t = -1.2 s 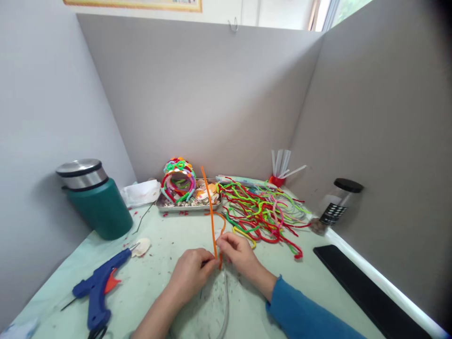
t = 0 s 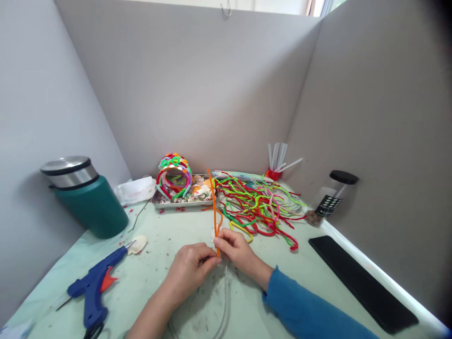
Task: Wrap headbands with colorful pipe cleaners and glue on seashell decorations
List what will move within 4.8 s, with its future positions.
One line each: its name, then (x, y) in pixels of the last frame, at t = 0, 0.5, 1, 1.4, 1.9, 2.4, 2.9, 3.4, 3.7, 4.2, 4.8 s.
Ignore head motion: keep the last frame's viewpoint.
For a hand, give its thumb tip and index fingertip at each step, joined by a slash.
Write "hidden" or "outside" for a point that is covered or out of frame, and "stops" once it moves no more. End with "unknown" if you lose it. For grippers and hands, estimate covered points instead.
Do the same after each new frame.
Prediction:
long orange pipe cleaner: (215, 213) (222, 214) (231, 212) (233, 212) (233, 211) (228, 211) (245, 213) (257, 267) (225, 281) (207, 238) (240, 215)
thin white headband: (227, 309) (227, 302) (228, 293) (226, 291) (227, 293) (226, 295) (225, 294) (225, 291) (226, 297) (227, 292) (229, 300)
left hand: (217, 258)/(218, 265) (220, 255)/(222, 262) (211, 247)/(214, 243) (207, 238)/(210, 240) (205, 238)/(210, 238) (205, 242)/(211, 243) (203, 242)/(209, 245) (204, 244)/(211, 246) (206, 247)/(215, 252) (210, 248)/(213, 255) (216, 257)/(217, 263)
right hand: (214, 240)/(220, 248) (219, 240)/(220, 244) (219, 240)/(220, 243) (217, 237)/(217, 241) (215, 236)/(216, 239) (218, 236)/(222, 249) (212, 247)/(210, 248) (212, 248)/(209, 250) (212, 248)/(211, 250) (213, 244)/(212, 247) (211, 247)/(211, 252)

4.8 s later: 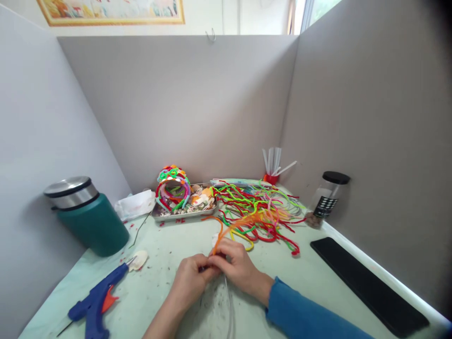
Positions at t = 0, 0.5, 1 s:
long orange pipe cleaner: (239, 223) (144, 229) (146, 231)
left hand: (217, 268)/(219, 274) (211, 252)/(205, 270) (209, 254)/(208, 268)

